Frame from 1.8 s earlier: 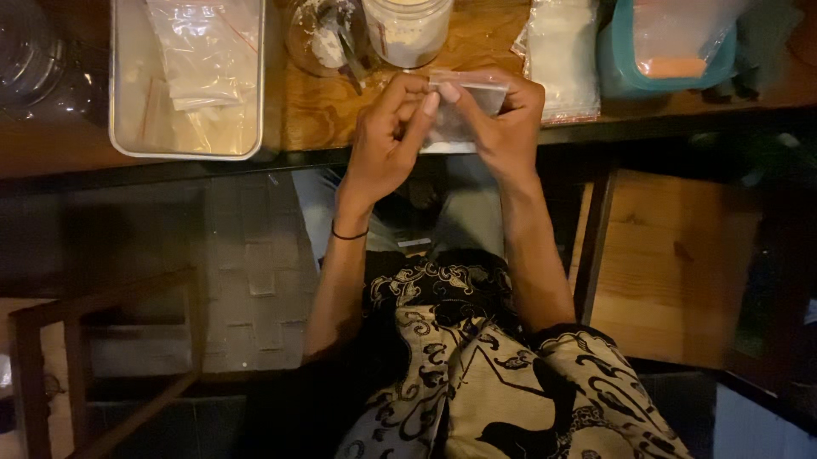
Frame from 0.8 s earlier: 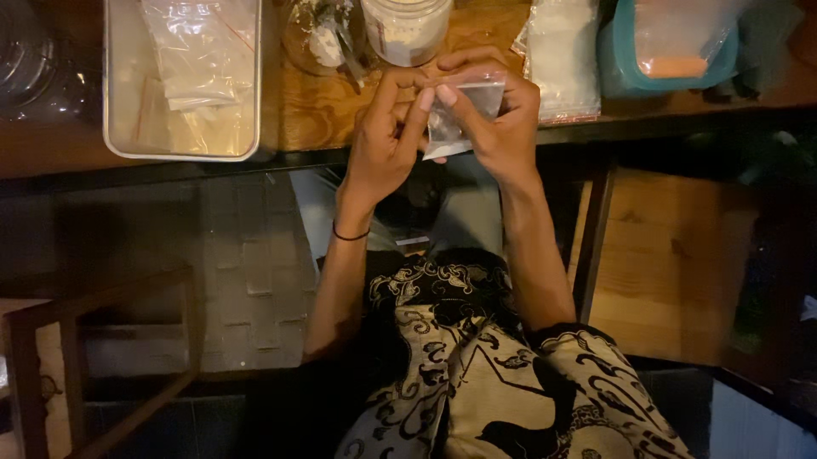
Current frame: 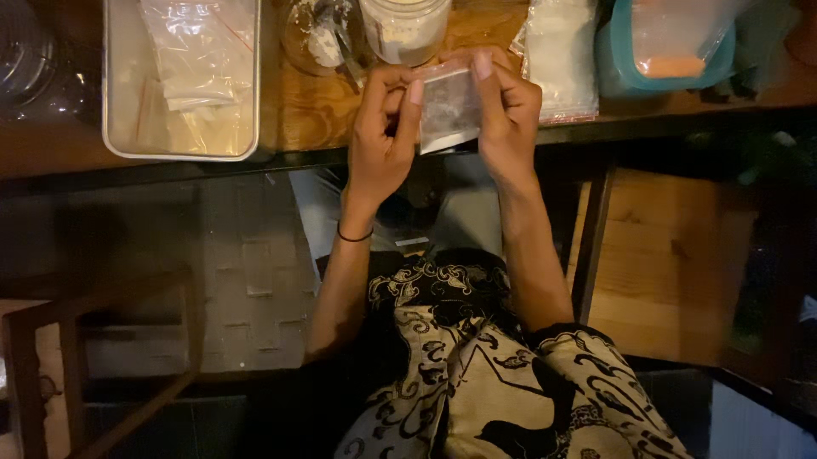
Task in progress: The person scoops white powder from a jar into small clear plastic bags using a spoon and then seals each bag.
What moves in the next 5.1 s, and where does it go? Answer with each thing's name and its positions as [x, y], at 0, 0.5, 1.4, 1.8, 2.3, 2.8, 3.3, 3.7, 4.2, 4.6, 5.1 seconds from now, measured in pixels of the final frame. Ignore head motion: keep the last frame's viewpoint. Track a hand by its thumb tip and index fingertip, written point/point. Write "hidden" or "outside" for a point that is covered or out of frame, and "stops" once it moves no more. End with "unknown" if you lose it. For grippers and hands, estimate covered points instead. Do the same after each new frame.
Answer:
small clear zip bag with white powder: [449, 110] [455, 103] [449, 111] [445, 117] [444, 118] [444, 120] [446, 108] [447, 92] [424, 96] [434, 109] [445, 115]
left hand: [415, 94]/[421, 87] [447, 107]/[439, 73] [424, 107]/[441, 87] [421, 99]/[429, 94] [421, 104]/[426, 99] [420, 102]/[428, 101] [406, 97]/[406, 92] [457, 119]/[432, 70] [407, 106]/[411, 89] [411, 110]/[421, 99] [421, 105]/[424, 96]
right hand: [479, 59]/[442, 71] [479, 63]/[443, 51] [441, 92]/[445, 86] [434, 88]/[438, 90] [434, 101]/[442, 99] [432, 96]/[437, 96] [478, 70]/[462, 106] [477, 69]/[453, 101] [435, 89]/[462, 64] [435, 96]/[448, 86] [438, 100]/[445, 95]

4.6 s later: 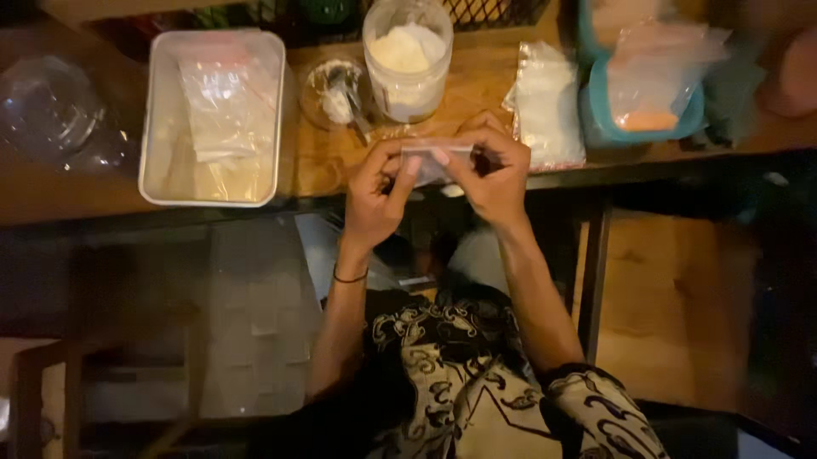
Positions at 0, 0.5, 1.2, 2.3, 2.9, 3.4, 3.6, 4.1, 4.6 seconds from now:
small clear zip bag with white powder: [434, 162] [442, 168] [430, 172] [446, 149] [448, 141] [381, 163] [328, 174] [214, 114] [229, 131]
left hand: [413, 163]/[422, 154] [422, 159]/[424, 151] [401, 149]/[406, 143] [443, 175]/[428, 172] [421, 159]/[419, 157] [368, 194]/[350, 187] [320, 209]/[295, 191] [165, 191]/[151, 177] [232, 180]/[224, 153]
right hand: [434, 151]/[446, 142] [437, 154]/[443, 150] [448, 136]/[443, 143] [476, 120]/[457, 126] [467, 137]/[471, 125] [392, 159]/[398, 145] [324, 163]/[322, 149] [212, 84]/[205, 81] [244, 122]/[229, 92]

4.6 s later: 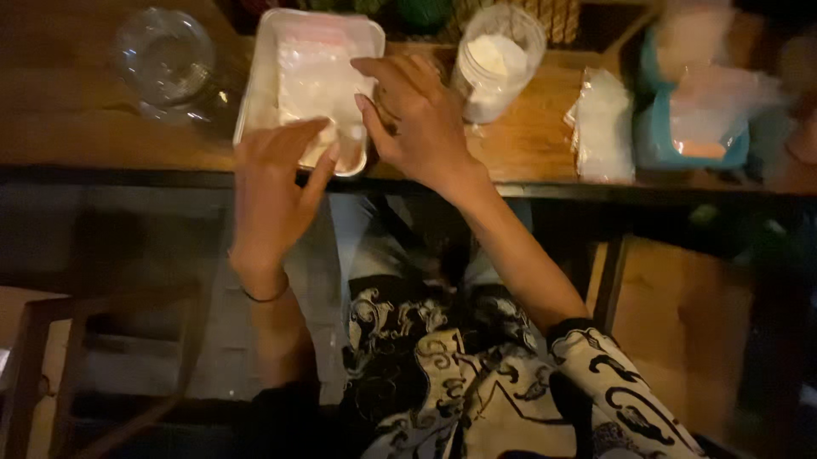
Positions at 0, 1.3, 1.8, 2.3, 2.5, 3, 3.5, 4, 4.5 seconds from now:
small clear zip bag: hidden [622, 161] [626, 161] [572, 144] [537, 150] [494, 151] [483, 175] [460, 194] [480, 176]
left hand: [337, 148]/[328, 123] [611, 206]/[621, 182] [610, 178]/[615, 173] [572, 179]/[574, 177] [544, 178]/[543, 181] [508, 184]/[512, 175] [507, 185]/[514, 163] [471, 181]/[464, 175] [498, 206]/[493, 148]
right hand: [359, 95]/[355, 66] [646, 197]/[647, 183] [673, 199]/[667, 182] [566, 174]/[566, 166] [535, 175]/[539, 165] [510, 168]/[509, 161] [497, 172]/[493, 165] [477, 167]/[473, 166] [482, 150]/[480, 150]

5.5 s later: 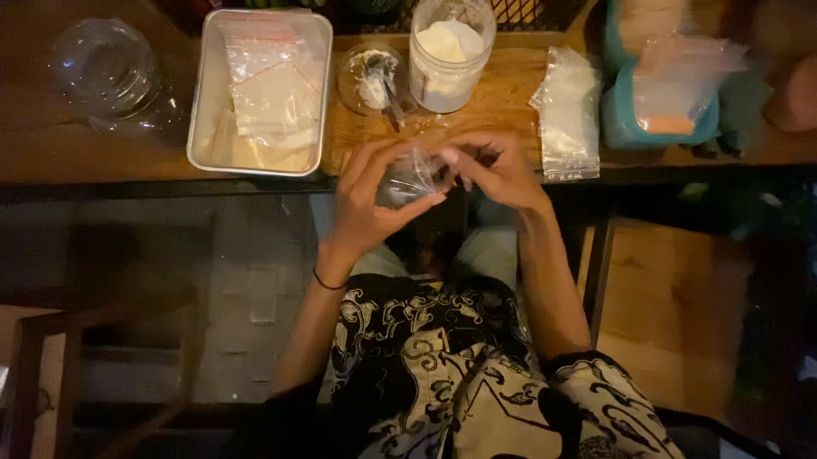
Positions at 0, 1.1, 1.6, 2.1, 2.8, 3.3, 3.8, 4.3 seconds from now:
small clear zip bag: [414, 177] [409, 186] [386, 194] [387, 181] [410, 113] [403, 103] stops
metal spoon: [391, 101] [391, 101] [394, 91] [408, 85] [507, 24] [481, 25] [472, 14] [458, 18]
left hand: [443, 195]/[417, 146] [437, 193]/[416, 159] [418, 206]/[386, 162] [419, 190]/[386, 147] [435, 129]/[417, 80] [433, 115]/[408, 65] [430, 111]/[402, 62] [429, 113]/[401, 63]
right hand: [446, 154]/[434, 148] [427, 165]/[429, 175] [392, 130]/[395, 99] [419, 94]/[415, 90] [532, 19]/[527, 10] [500, 19]/[495, 6] [491, 4]/[476, 14] outside/[540, 52]

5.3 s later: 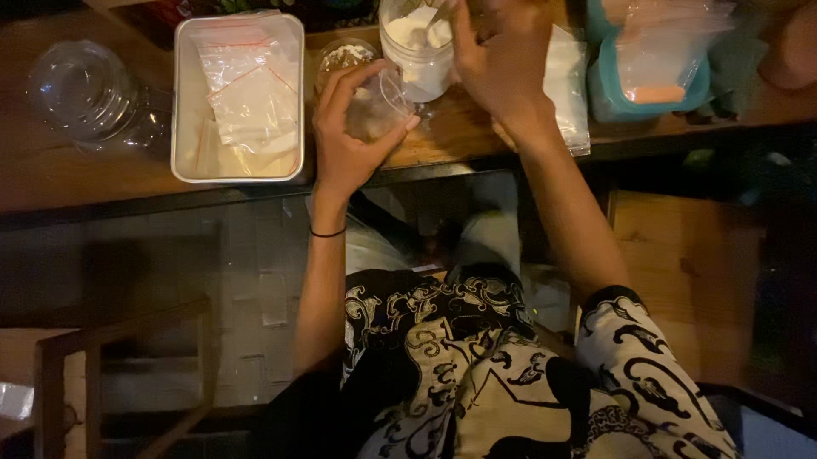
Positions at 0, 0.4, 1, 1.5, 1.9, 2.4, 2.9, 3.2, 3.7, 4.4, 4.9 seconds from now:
small clear zip bag: [382, 103] [379, 104] [380, 103] [389, 112] [391, 123] stops
metal spoon: [438, 18] [445, 6] [454, 8] [469, 9] [466, 64] [430, 94] [405, 111] [402, 123] [418, 108] [448, 24] [446, 31]
left hand: [415, 113]/[386, 66] [414, 113]/[382, 63] [417, 117]/[380, 63] [422, 124]/[392, 72] [424, 143]/[396, 83] [426, 141]/[395, 80] [419, 132]/[380, 82] [417, 131]/[386, 85] [423, 133]/[382, 82] [416, 130]/[381, 84] [416, 130]/[382, 84]
right hand: outside/[458, 24] outside outside/[543, 30] outside/[562, 52] [516, 27]/[505, 43] [465, 69]/[461, 75] [425, 110]/[422, 108] [416, 127]/[416, 124] [449, 110]/[451, 107] outside/[505, 46] [458, 6]/[443, 14]

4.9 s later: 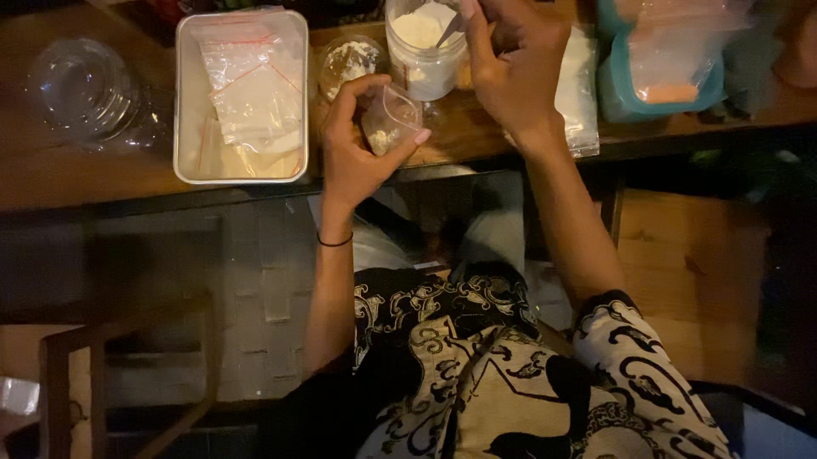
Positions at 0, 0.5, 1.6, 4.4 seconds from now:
metal spoon: [453, 28] [451, 12] [453, 76] hidden
right hand: [466, 2]/[450, 10] outside/[542, 2] [498, 40]/[484, 53] unknown

